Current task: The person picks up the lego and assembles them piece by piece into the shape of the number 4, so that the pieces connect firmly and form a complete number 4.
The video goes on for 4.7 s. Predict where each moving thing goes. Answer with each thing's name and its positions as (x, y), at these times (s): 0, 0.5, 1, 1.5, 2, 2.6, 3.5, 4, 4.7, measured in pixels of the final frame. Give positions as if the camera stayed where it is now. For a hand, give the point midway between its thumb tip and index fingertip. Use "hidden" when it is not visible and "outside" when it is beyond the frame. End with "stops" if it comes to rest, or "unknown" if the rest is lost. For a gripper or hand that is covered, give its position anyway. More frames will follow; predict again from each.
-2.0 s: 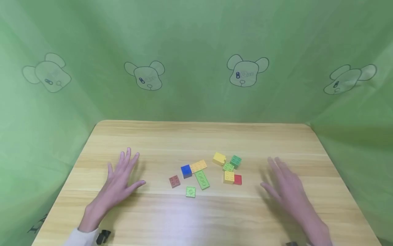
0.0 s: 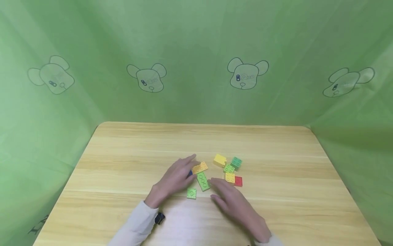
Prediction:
long lime green lego plate: (203, 181) (202, 181) (203, 182) (206, 188) (207, 189) (214, 180) (216, 175) (215, 175) (219, 172)
left hand: (207, 168) (212, 164) (213, 167) (211, 167) (210, 166) (211, 159) (205, 166) stops
right hand: (219, 187) (214, 188) (214, 190) (217, 193) (218, 193) (225, 182) (230, 172) (227, 173) (232, 168)

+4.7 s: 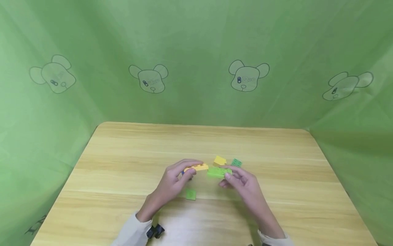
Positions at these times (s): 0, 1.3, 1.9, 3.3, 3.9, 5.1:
long orange lego plate: (196, 168) (201, 178) (203, 179) (203, 183) (201, 180) (194, 176)
long lime green lego plate: (219, 173) (218, 173) (218, 177) (216, 180) (213, 177) (207, 171)
left hand: (208, 167) (211, 177) (213, 177) (218, 180) (214, 177) (209, 173)
right hand: (233, 170) (231, 169) (225, 176) (221, 179) (222, 176) (199, 192)

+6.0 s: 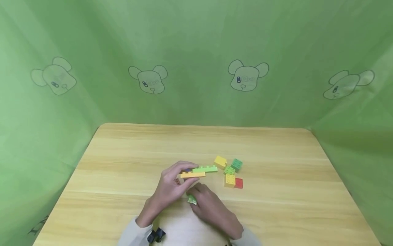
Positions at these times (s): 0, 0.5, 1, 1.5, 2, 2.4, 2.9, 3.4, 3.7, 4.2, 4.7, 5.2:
long orange lego plate: (193, 175) (192, 175) (191, 174) (190, 174) (191, 175) (193, 176) (195, 179) (194, 182) (194, 182) (197, 183) (208, 175) (206, 173)
long lime green lego plate: (205, 169) (204, 169) (202, 168) (201, 168) (203, 169) (204, 171) (206, 173) (205, 178) (205, 179) (208, 180) (221, 172) (220, 171)
small lime green square lego plate: (192, 200) (195, 197) (203, 189) (208, 181) (211, 175) (213, 175) (213, 178) (211, 184) (211, 183) (214, 184) (227, 178) (225, 176)
left hand: (207, 172) (205, 172) (204, 171) (204, 170) (206, 171) (208, 172) (210, 176) (214, 179) (214, 180) (217, 180) (221, 180) (243, 199)
right hand: (199, 196) (200, 196) (208, 189) (215, 182) (222, 176) (223, 173) (221, 174) (220, 178) (220, 179) (222, 179) (233, 174) (234, 173)

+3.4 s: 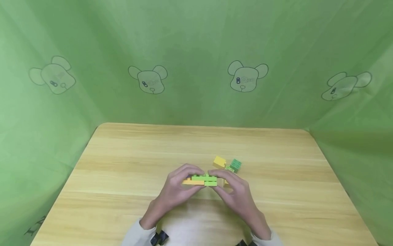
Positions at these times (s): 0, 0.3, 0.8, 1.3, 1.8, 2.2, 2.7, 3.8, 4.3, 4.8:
long orange lego plate: (193, 182) (194, 183) (196, 183) (207, 175) (206, 173) (206, 173) (210, 175) (210, 174) (212, 174) (214, 173)
long lime green lego plate: (204, 178) (204, 179) (207, 180) (220, 172) (219, 171) (220, 171) (222, 172) (223, 172) (225, 172) (227, 172)
small lime green square lego plate: (211, 184) (211, 183) (213, 184) (227, 178) (225, 176) (225, 177) (229, 178) (229, 178) (231, 178) (233, 178)
red square lego plate: (238, 183) (238, 183) (238, 183) (238, 183) (238, 183) (238, 183) hidden hidden (232, 193) (220, 190)
left hand: (213, 179) (213, 180) (216, 181) (221, 180) (242, 199) (256, 203) (252, 196) (244, 193) (247, 190) (234, 192)
right hand: (219, 178) (220, 179) (222, 179) (233, 174) (233, 173) (233, 174) (236, 176) (238, 175) stops

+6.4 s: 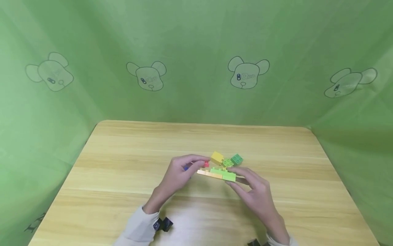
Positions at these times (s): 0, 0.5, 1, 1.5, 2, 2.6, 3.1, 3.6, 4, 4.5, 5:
long orange lego plate: (210, 174) (209, 175) (209, 178) (207, 178) (206, 179) (204, 181) (200, 179) (195, 175) (193, 174) (192, 175) (189, 174)
long lime green lego plate: (223, 172) (223, 172) (222, 174) (221, 175) (219, 176) (216, 177) (213, 174) (208, 168) (204, 166) (203, 167) (200, 167)
small lime green square lego plate: (229, 178) (229, 178) (228, 181) (227, 180) (225, 181) (223, 183) (220, 178) (215, 172) (211, 169) (210, 171) (207, 169)
red square lego plate: (206, 165) (204, 168) (203, 172) (201, 173) (199, 173) (197, 176) (195, 174) (189, 171) (185, 171) stops
left hand: (215, 161) (219, 173) (219, 174) (217, 175) (217, 176) (220, 180) (217, 176) (212, 172) (208, 169) stops

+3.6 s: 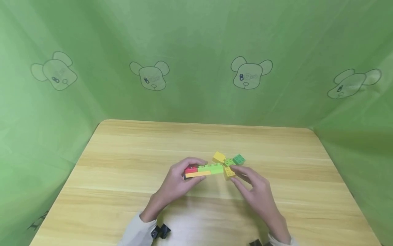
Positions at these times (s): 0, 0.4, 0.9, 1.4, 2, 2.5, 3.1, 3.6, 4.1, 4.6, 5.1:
long orange lego plate: (198, 174) (195, 173) (194, 175) (191, 174) (191, 171) (190, 169) (191, 171) (196, 175) (198, 180) (200, 183) (200, 182)
long lime green lego plate: (210, 167) (206, 166) (206, 167) (202, 166) (201, 163) (200, 161) (201, 163) (206, 168) (207, 173) stops
small lime green square lego plate: (217, 172) (213, 169) (212, 171) (209, 169) (208, 166) (207, 161) (208, 165) (212, 170) (214, 175) stops
red square lego plate: (192, 170) (188, 171) (187, 171) (185, 171) (184, 169) (184, 167) (185, 169) (190, 173) (191, 178) stops
tall yellow lego brick: (229, 172) (229, 172) (229, 172) (230, 174) (231, 178) (225, 179) (219, 178) (215, 182) (215, 185) stops
left hand: (214, 172) (210, 169) (212, 170) (211, 169) (211, 165) (211, 162) (212, 165) (216, 170) (219, 175) stops
right hand: (240, 174) (240, 172) (239, 172) (238, 172) (239, 176) (235, 176) (229, 175) (228, 174) (229, 172) stops

